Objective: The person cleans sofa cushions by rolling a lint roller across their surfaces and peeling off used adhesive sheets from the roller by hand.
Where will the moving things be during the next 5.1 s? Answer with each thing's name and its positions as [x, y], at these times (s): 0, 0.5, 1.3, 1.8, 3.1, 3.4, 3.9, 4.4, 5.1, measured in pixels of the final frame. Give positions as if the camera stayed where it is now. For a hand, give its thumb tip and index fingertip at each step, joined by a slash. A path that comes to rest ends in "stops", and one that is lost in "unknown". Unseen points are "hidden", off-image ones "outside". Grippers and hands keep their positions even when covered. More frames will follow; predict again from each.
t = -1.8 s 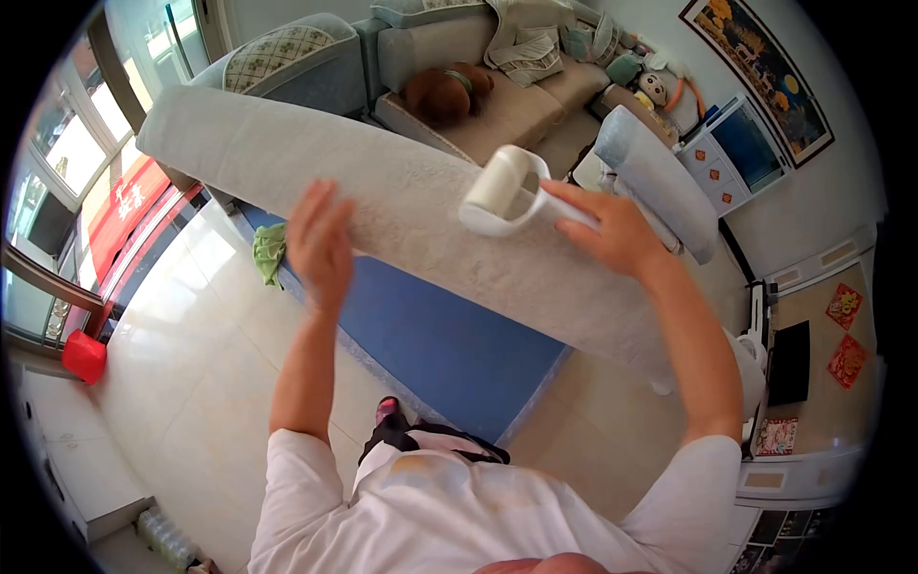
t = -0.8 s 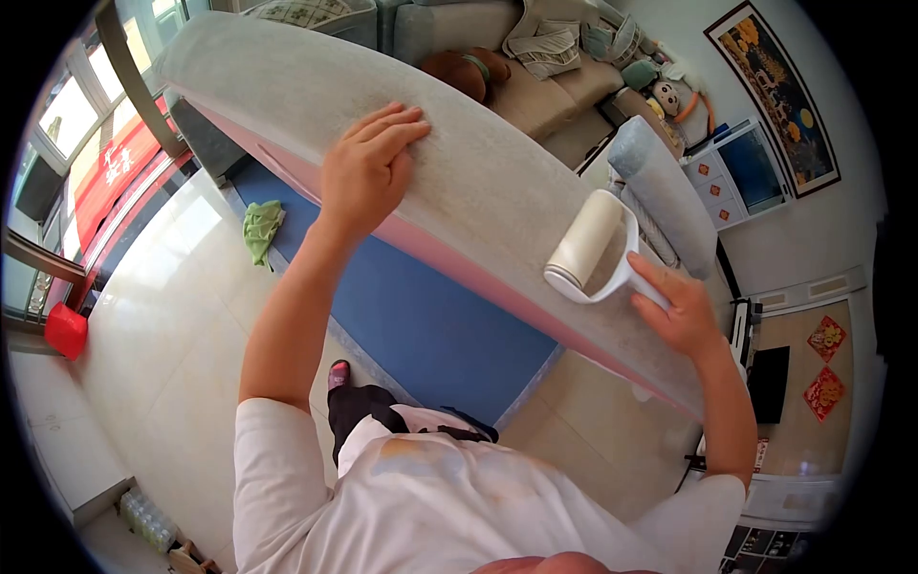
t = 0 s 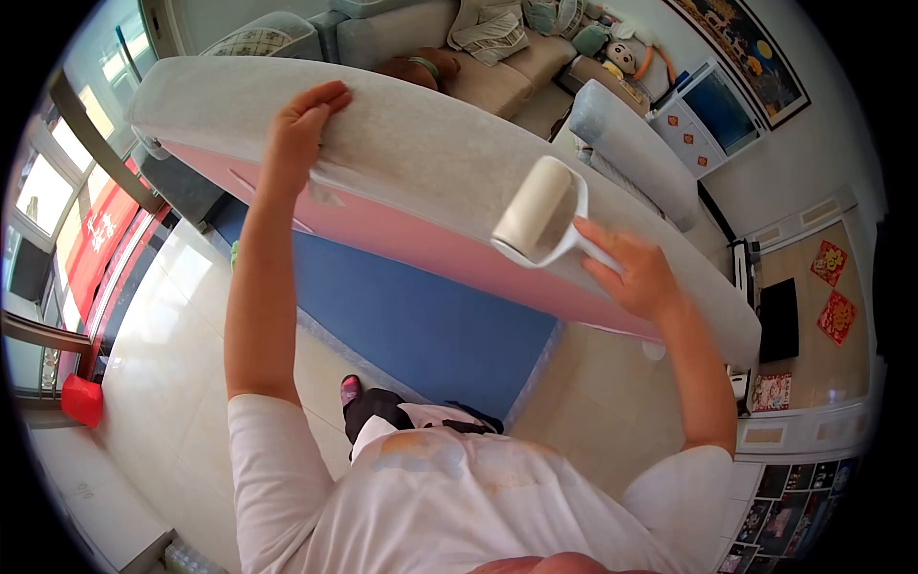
white lint roller: [546, 217] [664, 304] [436, 170] [513, 177] [484, 172] [309, 141] [465, 189] [406, 151] [425, 168]
large gray sofa cushion with pink underside: [445, 194] [490, 209] [404, 186] [450, 179] [420, 176] [360, 196] [339, 193] [332, 163] [343, 137]
left hand: [324, 106]/[341, 86] [311, 98]/[331, 84] [313, 86]/[333, 81] [311, 75]/[328, 70] [288, 108]/[306, 98] [274, 141]/[293, 121] [209, 125]/[220, 104] [227, 97]/[240, 82] [230, 92]/[246, 80]
right hand: [592, 266]/[580, 225] [678, 343]/[679, 325] [500, 212]/[459, 188] [564, 223]/[539, 195] [548, 215]/[522, 176] [378, 165]/[341, 130] [523, 231]/[499, 187] [475, 181]/[425, 158] [474, 218]/[438, 197]

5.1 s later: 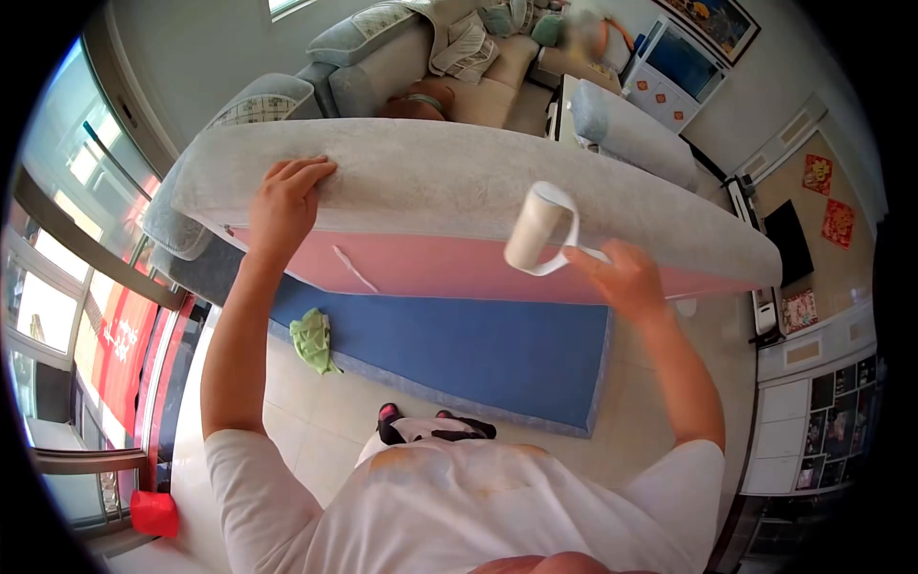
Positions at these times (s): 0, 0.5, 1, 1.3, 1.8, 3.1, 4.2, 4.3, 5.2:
white lint roller: [545, 231] [609, 242] [433, 195] [289, 178] [321, 172] [216, 204] [237, 221] [271, 220] [205, 213]
large gray sofa cushion with pink underside: [466, 215] [457, 231] [365, 231] [287, 231] [320, 236] [281, 240] [282, 221] [282, 209] [252, 247]
left hand: [309, 182]/[328, 166] [283, 189]/[305, 171] [206, 201]/[213, 180] [199, 221]/[196, 196] [191, 197]/[192, 171] [229, 163]/[238, 148] [235, 150]/[244, 142] [236, 152]/[244, 144] [213, 271]/[209, 237]
right hand: [594, 265]/[570, 257] [643, 275]/[635, 251] [496, 222]/[461, 181] [339, 184]/[311, 155] [374, 192]/[348, 153] [257, 213]/[210, 210] [270, 235]/[240, 240] [305, 245]/[270, 244] [226, 229]/[212, 196]

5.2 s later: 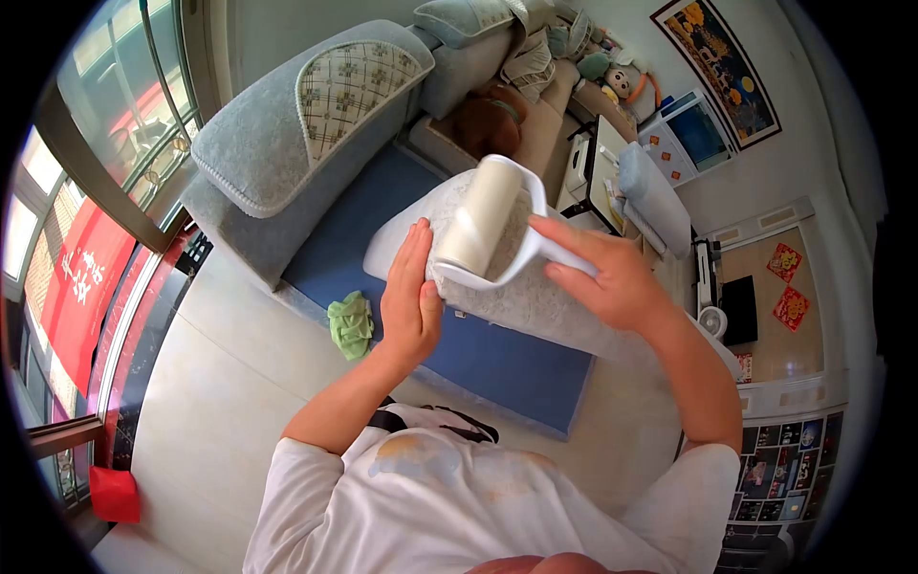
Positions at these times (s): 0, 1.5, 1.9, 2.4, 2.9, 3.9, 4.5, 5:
white lint roller: [493, 225] [523, 272] [527, 292] [584, 393] [555, 458] [327, 415] [402, 416] [380, 409]
large gray sofa cushion with pink underside: [545, 287] [540, 333] [530, 340] [487, 347] [495, 381] [466, 349] [470, 343] [460, 339]
left hand: [429, 281]/[426, 233] [447, 344]/[407, 267] [430, 353]/[388, 278] [353, 409]/[338, 366] [353, 457]/[353, 436] [320, 414]/[329, 405] [373, 438]/[381, 432] [385, 443]/[381, 437]
right hand: [556, 271]/[538, 222] [578, 312]/[565, 264] [575, 332]/[567, 288] [610, 412]/[611, 394] [584, 471]/[578, 453] [364, 434]/[345, 415] [430, 432]/[414, 415] [405, 421]/[388, 406]

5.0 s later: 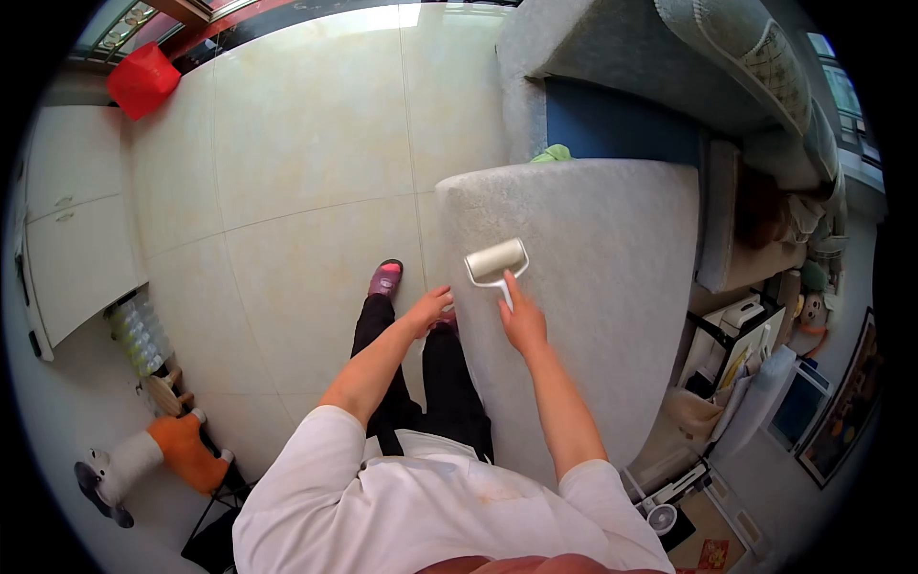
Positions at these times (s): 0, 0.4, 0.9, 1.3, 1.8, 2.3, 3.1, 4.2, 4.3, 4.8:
white lint roller: [498, 265] [519, 304] [502, 189] [513, 309] [539, 256] [552, 178] [589, 270] [676, 162] [669, 166] [666, 171]
left hand: [452, 295]/[447, 286] [422, 305]/[422, 300] [427, 313]/[428, 309] [440, 300]/[439, 295] [474, 247]/[481, 226] [470, 239]/[484, 220] [517, 206]/[526, 195] [589, 199]/[602, 193] stops
right hand: [501, 303]/[508, 271] [514, 339]/[528, 311] [501, 224]/[510, 196] [512, 342]/[521, 316] [533, 288]/[547, 262] [543, 209]/[559, 187] [571, 292]/[589, 281] [665, 166]/[678, 168] [655, 172]/[669, 172] [655, 180]/[667, 178]

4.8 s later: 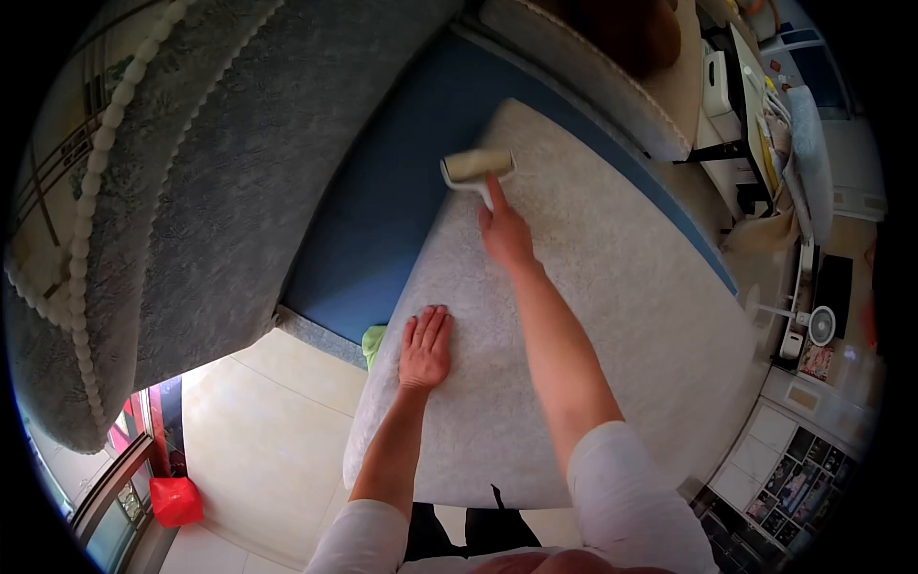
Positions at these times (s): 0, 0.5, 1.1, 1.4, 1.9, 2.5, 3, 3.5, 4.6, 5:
white lint roller: [479, 171] [511, 224] [537, 183] [523, 118] [537, 174] [556, 326] [554, 391] [552, 473] [508, 380] [560, 462]
left hand: [441, 341]/[446, 316] [438, 343]/[446, 320] [434, 342]/[443, 321] [435, 342]/[443, 321] [430, 337]/[439, 316] [429, 323]/[439, 299] [420, 324]/[410, 300] [400, 404]/[407, 388] [446, 430]/[445, 426] [430, 404]/[431, 399]
right hand: [482, 208]/[492, 174] [521, 269]/[528, 233] [544, 219]/[551, 189] [528, 148]/[535, 123] [541, 211]/[549, 182] [551, 364]/[565, 336] [548, 420]/[563, 397] [548, 496]/[559, 480] [519, 401]/[524, 374] [562, 483]/[568, 468]

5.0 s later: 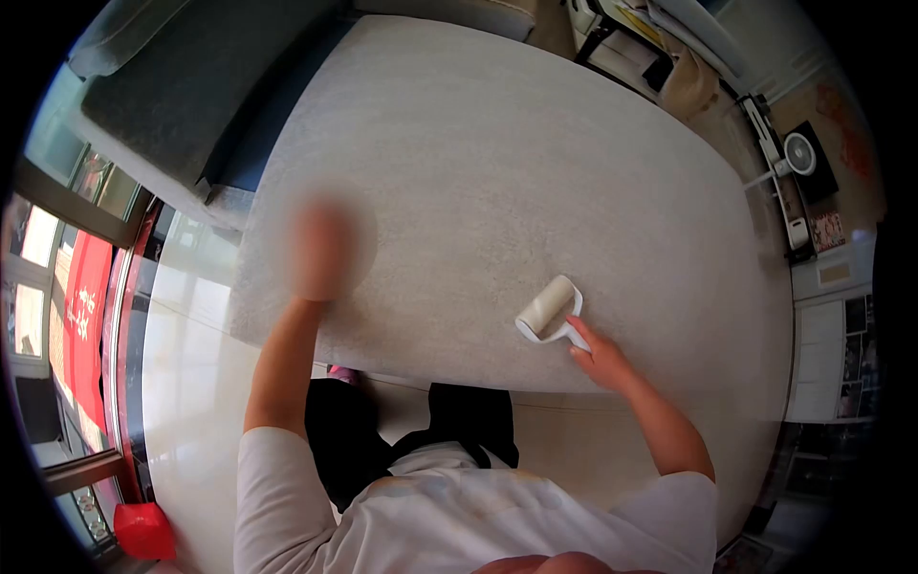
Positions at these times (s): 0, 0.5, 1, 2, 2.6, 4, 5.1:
white lint roller: [551, 311] [533, 265] [471, 183] [503, 149] [573, 266] [422, 220] [417, 363]
left hand: [333, 226]/[330, 211] [340, 219]/[336, 205] [341, 220]/[336, 203] [341, 219]/[340, 205] [340, 215]/[337, 201] [334, 340]/[342, 338] [317, 422]/[364, 378]
right hand: [573, 350]/[568, 318] [557, 300]/[553, 268] [493, 216]/[492, 187] [523, 176]/[522, 153] [592, 304]/[592, 274] [458, 255]/[443, 221] [482, 390]/[470, 327]

